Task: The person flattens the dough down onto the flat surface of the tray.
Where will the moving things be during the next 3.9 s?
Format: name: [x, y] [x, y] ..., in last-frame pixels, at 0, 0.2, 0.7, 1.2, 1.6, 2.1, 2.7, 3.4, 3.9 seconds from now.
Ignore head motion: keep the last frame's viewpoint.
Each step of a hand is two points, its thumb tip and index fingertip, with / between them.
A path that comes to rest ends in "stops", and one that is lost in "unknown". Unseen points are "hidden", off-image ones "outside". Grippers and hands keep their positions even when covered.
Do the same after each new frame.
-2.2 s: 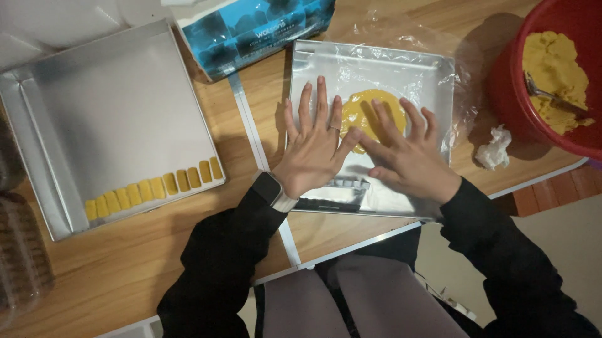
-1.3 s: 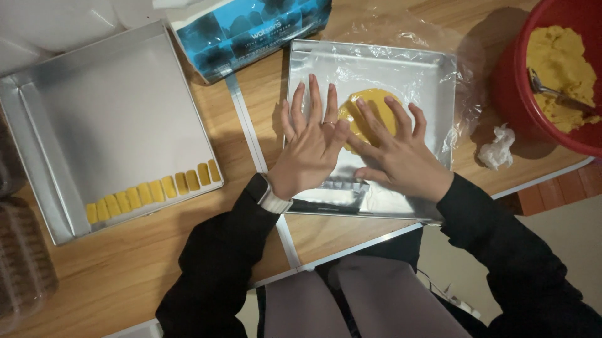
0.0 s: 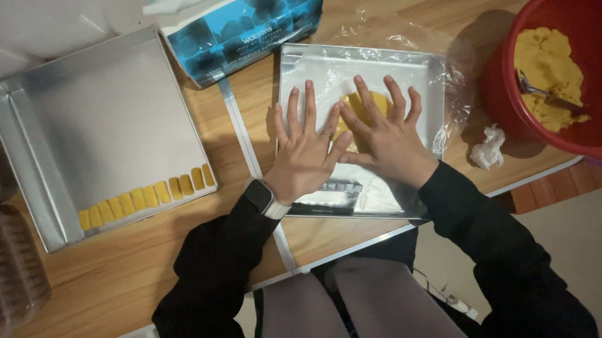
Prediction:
right hand: [335, 160]/[338, 105] [333, 167]/[330, 108] [357, 134]/[361, 93] [345, 176]/[340, 123] [371, 129]/[373, 94] [346, 169]/[342, 114] [366, 129]/[373, 96] [349, 178]/[341, 132] [363, 154]/[373, 101]

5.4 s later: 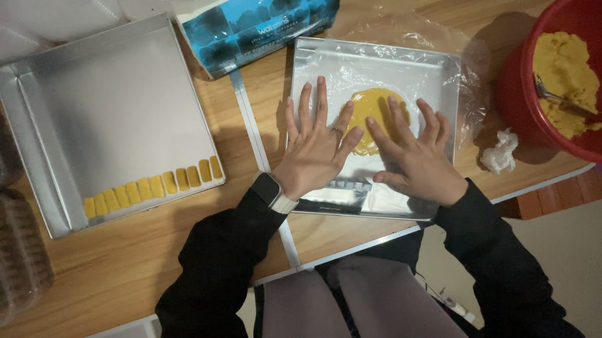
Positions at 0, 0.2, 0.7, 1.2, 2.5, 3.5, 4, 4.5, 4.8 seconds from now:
left hand: [364, 129]/[352, 103] [364, 129]/[352, 101] [365, 130]/[361, 104] [363, 130]/[366, 103] [363, 130]/[368, 101] [365, 131]/[367, 101] [365, 130]/[366, 101] [365, 130]/[368, 102] [365, 132]/[365, 98]
right hand: [371, 182]/[368, 122] [366, 190]/[356, 133] [373, 173]/[356, 133] [385, 162]/[397, 112] [384, 157]/[415, 102] [372, 174]/[383, 116] [379, 159]/[384, 106] [392, 141]/[409, 90] [366, 159]/[363, 105]

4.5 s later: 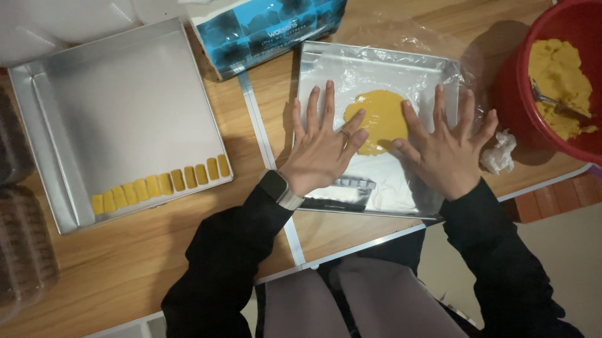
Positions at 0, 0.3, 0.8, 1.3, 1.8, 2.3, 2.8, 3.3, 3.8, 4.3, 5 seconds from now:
left hand: [364, 133]/[367, 107] [365, 135]/[364, 102] [366, 136]/[363, 105] [366, 134]/[347, 95] [365, 134]/[339, 98] [364, 131]/[339, 93] [365, 132]/[341, 93] [363, 130]/[344, 99] [366, 128]/[358, 107] stops
right hand: [390, 145]/[407, 95] [365, 162]/[362, 109] [373, 136]/[384, 82] [372, 141]/[382, 86] [344, 156]/[353, 95] [380, 140]/[382, 86] [361, 161]/[378, 98] [356, 170]/[348, 114] [376, 160]/[376, 109] [367, 193]/[355, 141] [390, 165]/[397, 113]

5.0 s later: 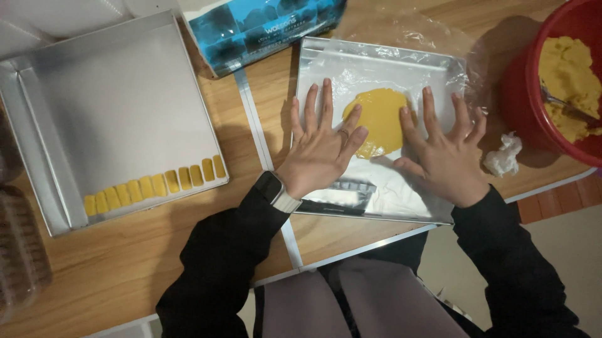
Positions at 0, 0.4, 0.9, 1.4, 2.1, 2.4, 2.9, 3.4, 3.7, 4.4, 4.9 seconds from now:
right hand: [391, 165]/[400, 111] [373, 190]/[375, 128] [380, 200]/[360, 152] [375, 181]/[368, 134] [374, 176]/[400, 113] [380, 192]/[372, 138] [387, 161]/[397, 120] [377, 188]/[387, 126] [374, 206]/[364, 150] [375, 173]/[371, 116] [369, 191]/[352, 140]

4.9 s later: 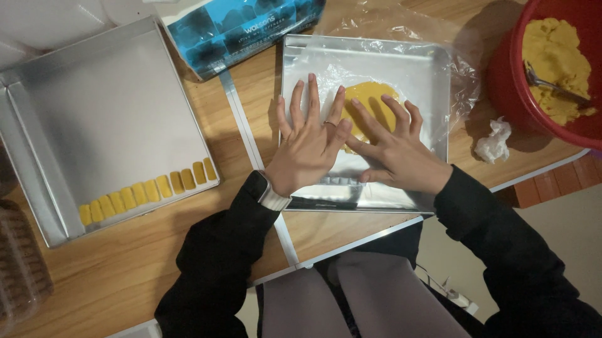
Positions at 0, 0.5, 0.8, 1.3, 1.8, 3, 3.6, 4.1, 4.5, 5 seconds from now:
left hand: [350, 121]/[344, 88] [349, 118]/[339, 84] [348, 118]/[336, 83] [354, 113]/[338, 78] [359, 106]/[344, 76] [362, 117]/[345, 94] [361, 120]/[356, 90] [363, 121]/[356, 95] [365, 122]/[350, 98] [363, 119]/[347, 96]
right hand: [358, 183]/[338, 133] [370, 137]/[370, 91] [357, 154]/[354, 102] [354, 169]/[337, 135] [363, 131]/[367, 85] [355, 142]/[371, 88] [347, 164]/[335, 122] [359, 128]/[354, 91] [365, 116]/[360, 87] [374, 107]/[386, 75]

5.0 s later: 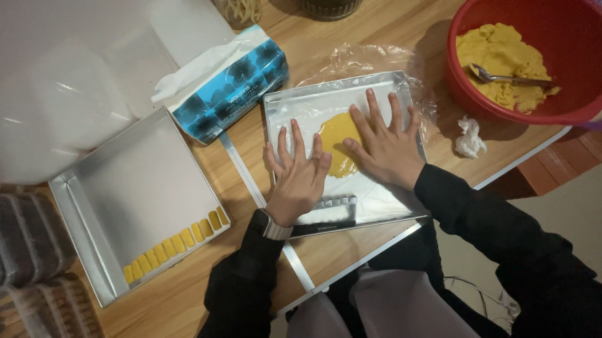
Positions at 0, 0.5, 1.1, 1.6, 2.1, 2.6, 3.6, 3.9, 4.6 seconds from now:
left hand: [329, 153]/[318, 135] [318, 150]/[308, 125] [309, 150]/[302, 123] [310, 150]/[303, 123] [310, 150]/[303, 125] [314, 151]/[318, 126] [320, 153]/[324, 129] [323, 154]/[320, 137] [324, 153]/[318, 135]
right hand: [342, 140]/[351, 110] [349, 153]/[347, 121] [321, 185]/[313, 135] [330, 187]/[316, 162] [337, 179]/[327, 132] [343, 200]/[321, 175] [350, 193]/[333, 183] [341, 179]/[328, 145] [346, 150]/[358, 116]

